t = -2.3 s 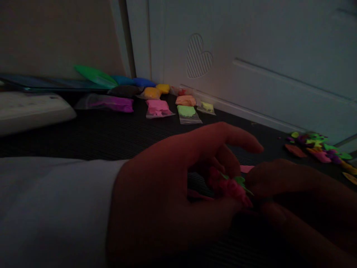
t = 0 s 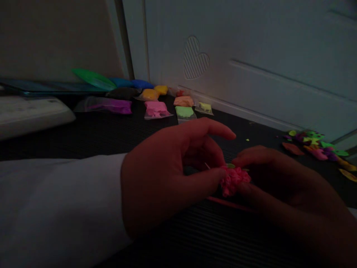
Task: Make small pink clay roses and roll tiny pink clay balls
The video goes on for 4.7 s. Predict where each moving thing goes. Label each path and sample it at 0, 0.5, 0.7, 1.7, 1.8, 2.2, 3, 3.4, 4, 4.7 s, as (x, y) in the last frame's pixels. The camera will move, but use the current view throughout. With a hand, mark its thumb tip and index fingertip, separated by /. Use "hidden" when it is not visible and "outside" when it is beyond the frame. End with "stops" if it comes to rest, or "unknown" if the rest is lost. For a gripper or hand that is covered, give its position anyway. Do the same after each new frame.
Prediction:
pink clay rose bouquet with green leaves: (234, 179) (235, 176) (234, 177) (233, 174) (232, 174) (234, 173) (232, 178) (233, 178) (234, 177) (235, 172)
left hand: (238, 173)/(236, 140) (238, 177)/(241, 140) (238, 177)/(242, 143) (232, 175)/(236, 137) (235, 174)/(237, 137) (229, 156)/(230, 134) (226, 163)/(227, 140) (226, 164)/(228, 141) (226, 161)/(230, 139) (231, 175)/(228, 140)
right hand: (238, 187)/(233, 169) (239, 185)/(234, 166) (237, 184)/(231, 166) (236, 184)/(230, 165) (235, 184)/(230, 166) (239, 183)/(236, 165) (237, 187)/(232, 170) (237, 185)/(233, 169) (237, 183)/(234, 166) (238, 180)/(235, 161)

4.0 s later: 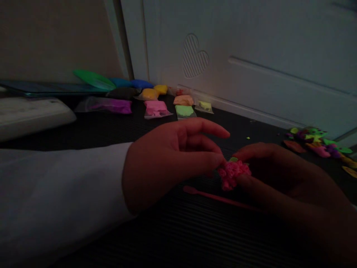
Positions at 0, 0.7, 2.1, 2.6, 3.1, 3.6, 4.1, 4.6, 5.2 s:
pink clay rose bouquet with green leaves: (234, 173) (235, 169) (236, 168) (238, 165) (237, 165) (240, 165) (258, 172) (257, 175) (253, 179)
left hand: (225, 158)/(230, 136) (231, 172)/(228, 137) (229, 171)/(231, 135) (229, 166)/(229, 131) (231, 170)/(229, 135) (231, 164)/(231, 134) (248, 176)/(241, 142) (249, 178)/(252, 155) (246, 181)/(257, 164)
right hand: (237, 180)/(234, 163) (238, 177)/(235, 158) (240, 176)/(238, 158) (245, 175)/(243, 157) (243, 175)/(242, 157) (247, 170)/(243, 156) (244, 168)/(233, 163) (249, 171)/(236, 164) (242, 175)/(235, 171)

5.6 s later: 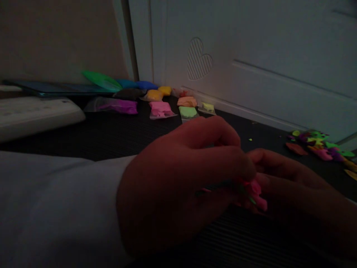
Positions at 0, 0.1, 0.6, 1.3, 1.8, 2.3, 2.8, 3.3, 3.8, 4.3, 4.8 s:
pink clay rose bouquet with green leaves: (251, 193) (248, 195) (241, 181) (234, 166) (236, 170) (237, 171) (238, 173) (239, 171) (239, 169) (238, 164) (237, 165)
left hand: (247, 190)/(251, 180) (237, 186)/(242, 183) (211, 159)/(236, 134) (232, 165)/(230, 140) (231, 172)/(234, 143) (234, 169)/(236, 141) (240, 174)/(243, 145) (237, 173)/(241, 142) (233, 168)/(238, 133) (238, 180)/(237, 139) (238, 180)/(234, 145)

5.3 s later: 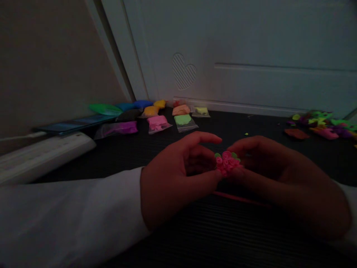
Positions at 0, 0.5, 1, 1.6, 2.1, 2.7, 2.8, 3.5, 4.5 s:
pink clay rose bouquet with green leaves: (228, 164) (227, 163) (221, 158) (222, 161) (224, 164) (225, 169) (224, 171) (227, 176) (227, 174)
left hand: (229, 176)/(224, 144) (230, 174)/(225, 145) (218, 163)/(220, 143) (220, 168)/(221, 147) (222, 171)/(225, 155) (232, 176)/(228, 166) (232, 174)/(227, 168) (232, 177)/(229, 172) (229, 180)/(232, 168)
right hand: (232, 173)/(226, 155) (232, 169)/(226, 157) (241, 149)/(233, 144) (238, 157)/(227, 157) (234, 163)/(229, 158) (230, 174)/(228, 172) (229, 176)/(227, 173) (231, 172)/(228, 171) (238, 179)/(235, 171)

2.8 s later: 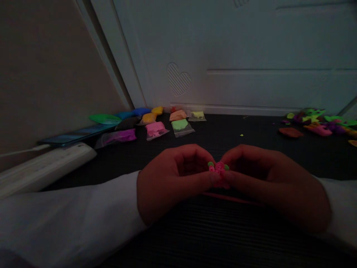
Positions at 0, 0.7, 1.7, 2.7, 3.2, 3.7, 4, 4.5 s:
pink clay rose bouquet with green leaves: (219, 173) (221, 178) (221, 176) (221, 176) (223, 179) (223, 180) (222, 177) (221, 175)
right hand: (222, 178)/(221, 175) (223, 174)/(221, 174) (230, 181)/(227, 173) (231, 174)/(228, 176) (229, 177)/(227, 178) (230, 178)/(228, 181) (231, 173)/(230, 178) (233, 171)/(229, 170)

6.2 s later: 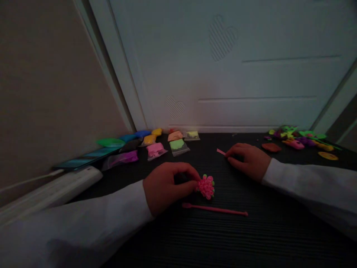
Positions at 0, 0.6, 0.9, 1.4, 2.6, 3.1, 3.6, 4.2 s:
pink clay rose bouquet with green leaves: (206, 187) (222, 165) (222, 165) (222, 165) (222, 165) (222, 165) hidden hidden
small plastic bag of pink clay: (156, 150) (156, 150) (156, 150) (155, 155) (214, 183) (206, 193) (172, 154) (188, 162)
left hand: (200, 182)/(201, 181) (207, 156)/(208, 152) (160, 149)/(162, 143) (157, 158)/(165, 151) (209, 187)/(205, 174) (201, 197)/(208, 166) (176, 176)/(176, 164) (187, 182)/(190, 185)
right hand: (228, 159)/(227, 157) (233, 155)/(232, 152) (232, 155)/(231, 153) (232, 155)/(231, 153) (218, 180)/(216, 188) (218, 191)/(222, 203) (187, 164)/(191, 166) (191, 185)/(190, 186)

